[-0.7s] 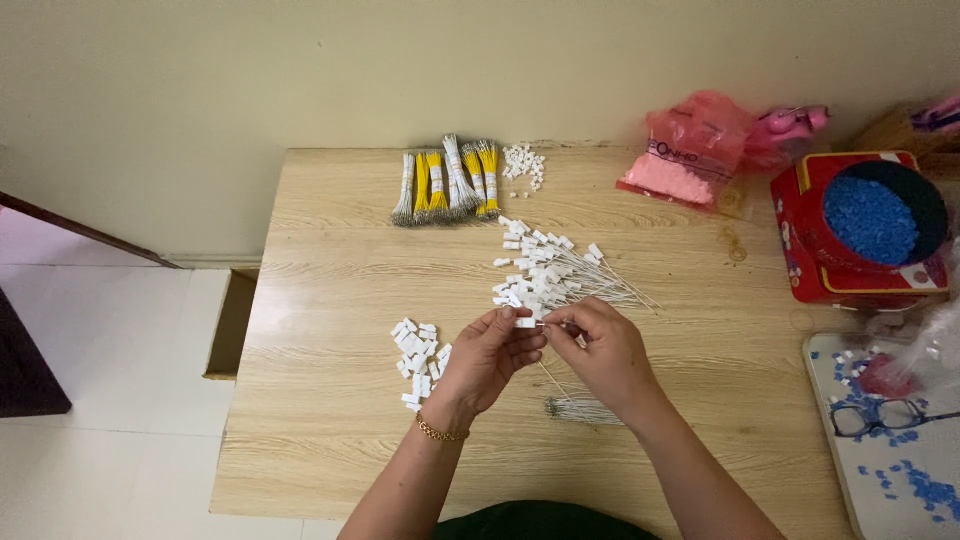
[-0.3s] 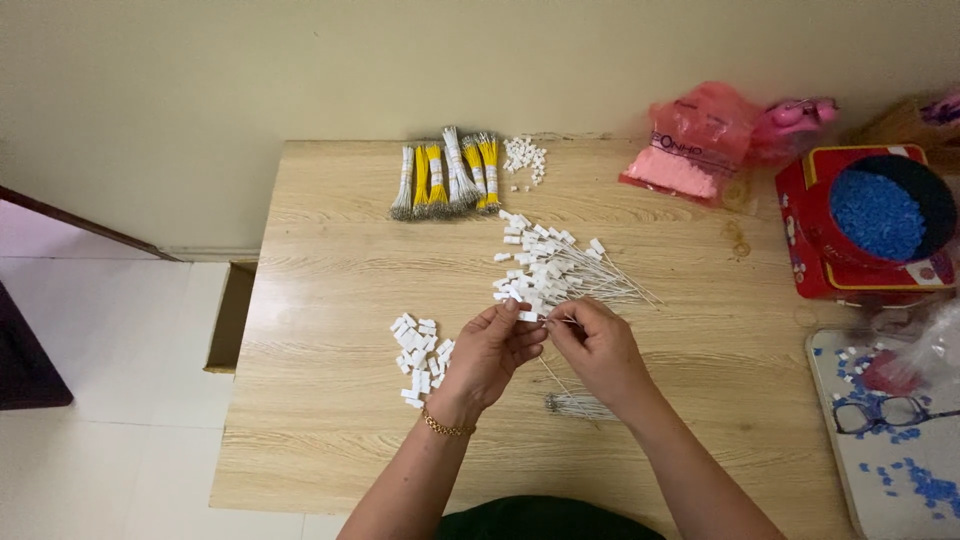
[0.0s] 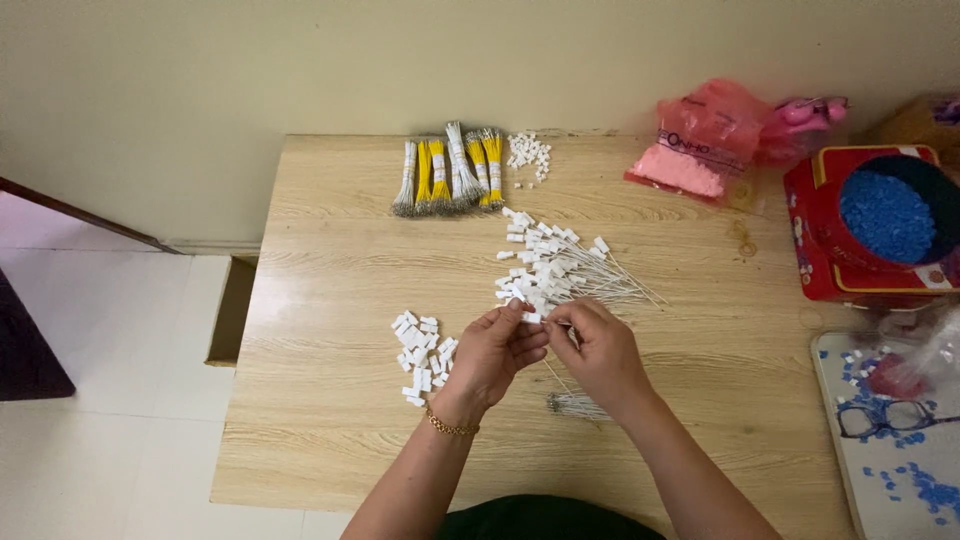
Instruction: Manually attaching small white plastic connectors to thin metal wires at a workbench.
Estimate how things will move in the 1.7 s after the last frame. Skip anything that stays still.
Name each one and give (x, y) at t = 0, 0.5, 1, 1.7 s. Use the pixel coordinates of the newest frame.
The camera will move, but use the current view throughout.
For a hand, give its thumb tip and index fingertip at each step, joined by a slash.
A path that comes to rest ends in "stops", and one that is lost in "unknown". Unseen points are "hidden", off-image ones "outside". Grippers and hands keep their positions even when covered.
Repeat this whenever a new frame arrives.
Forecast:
left hand: (513, 300)/(529, 312) (477, 313)/(472, 303) (461, 339)/(454, 334) (512, 317)/(519, 303)

